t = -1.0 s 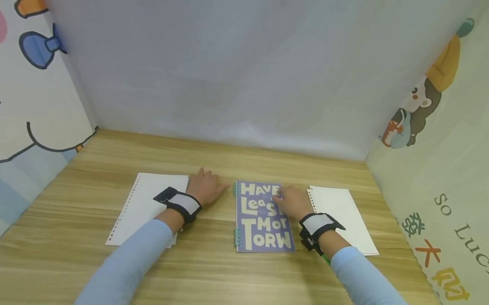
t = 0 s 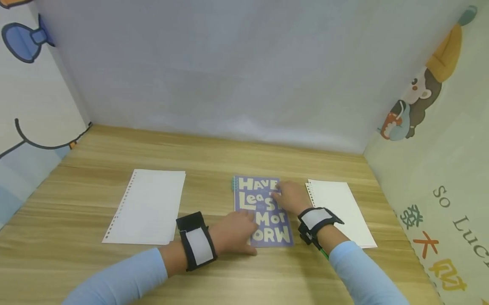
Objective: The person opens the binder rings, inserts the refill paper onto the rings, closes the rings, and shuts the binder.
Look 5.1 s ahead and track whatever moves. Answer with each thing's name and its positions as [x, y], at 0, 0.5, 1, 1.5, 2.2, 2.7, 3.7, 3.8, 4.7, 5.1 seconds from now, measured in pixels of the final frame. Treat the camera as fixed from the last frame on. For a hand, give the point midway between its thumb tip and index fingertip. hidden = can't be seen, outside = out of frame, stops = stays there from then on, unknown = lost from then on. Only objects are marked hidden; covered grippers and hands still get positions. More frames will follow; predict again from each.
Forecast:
ring binder with purple lettered cover: [263, 212] [263, 212] [263, 212] [262, 208] [263, 207] [262, 207] [262, 207] [262, 207] [258, 203] [248, 207]
left hand: [252, 237] [248, 237] [247, 237] [248, 236] [250, 235] [251, 231] [251, 228] [251, 227] [248, 209] [230, 175]
right hand: [269, 189] [270, 188] [270, 188] [281, 194] [279, 195] [281, 192] [280, 198] [281, 195] [267, 181] [244, 185]

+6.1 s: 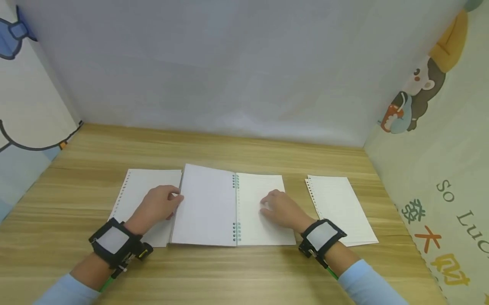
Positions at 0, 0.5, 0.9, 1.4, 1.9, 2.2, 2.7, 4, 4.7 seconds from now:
left hand: [182, 192] [188, 203] [199, 192] [232, 175] [239, 177] stops
right hand: [258, 203] [264, 203] [260, 189] [248, 176] [243, 176] stops

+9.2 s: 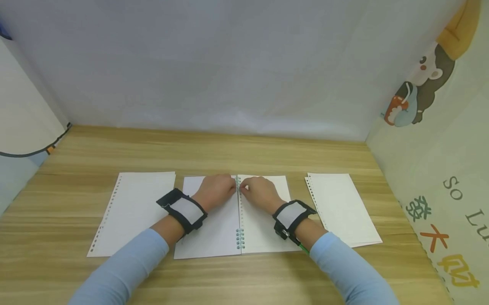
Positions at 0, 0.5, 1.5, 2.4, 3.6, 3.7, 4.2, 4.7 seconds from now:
left hand: [233, 186] [231, 187] [230, 187] [231, 206] [233, 225] [233, 225] [233, 224] [234, 230]
right hand: [238, 186] [238, 186] [238, 185] [241, 200] [239, 223] [239, 224] [240, 224] [239, 228]

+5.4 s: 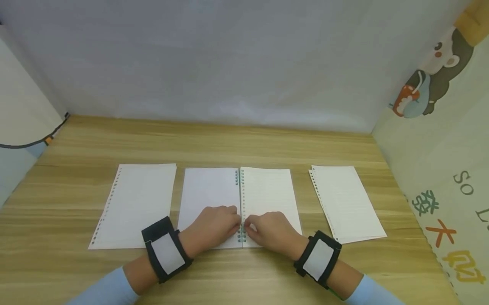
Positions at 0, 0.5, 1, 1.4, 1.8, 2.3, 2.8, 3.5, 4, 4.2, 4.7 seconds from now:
left hand: [236, 222] [236, 226] [235, 227] [235, 230] [234, 230] [234, 234] [234, 234] [231, 235] [232, 236] [233, 235] [236, 223]
right hand: [243, 222] [242, 226] [244, 228] [243, 230] [243, 229] [243, 234] [243, 235] [244, 234] [246, 236] [246, 235] [264, 220]

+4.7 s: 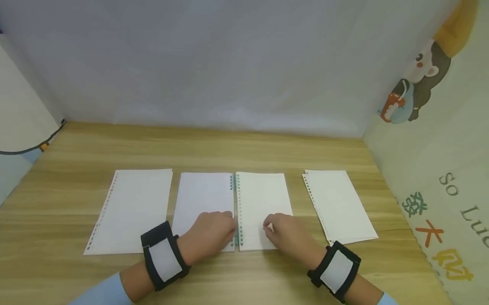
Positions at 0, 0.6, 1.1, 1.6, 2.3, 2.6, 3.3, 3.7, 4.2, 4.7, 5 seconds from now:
white punched refill sheet: [340, 205] [340, 205] [340, 205] [340, 205] [340, 205] [341, 203] [351, 197] [339, 199] [320, 201] [293, 204] [276, 207]
left hand: [231, 227] [289, 198] [301, 191] [302, 191] [302, 193] [303, 193] [309, 185] [299, 185] [277, 186] [253, 191] [240, 196]
right hand: [259, 223] [319, 197] [349, 195] [351, 198] [350, 193] [350, 191] [354, 193] [344, 194] [328, 191] [308, 192] [294, 193]

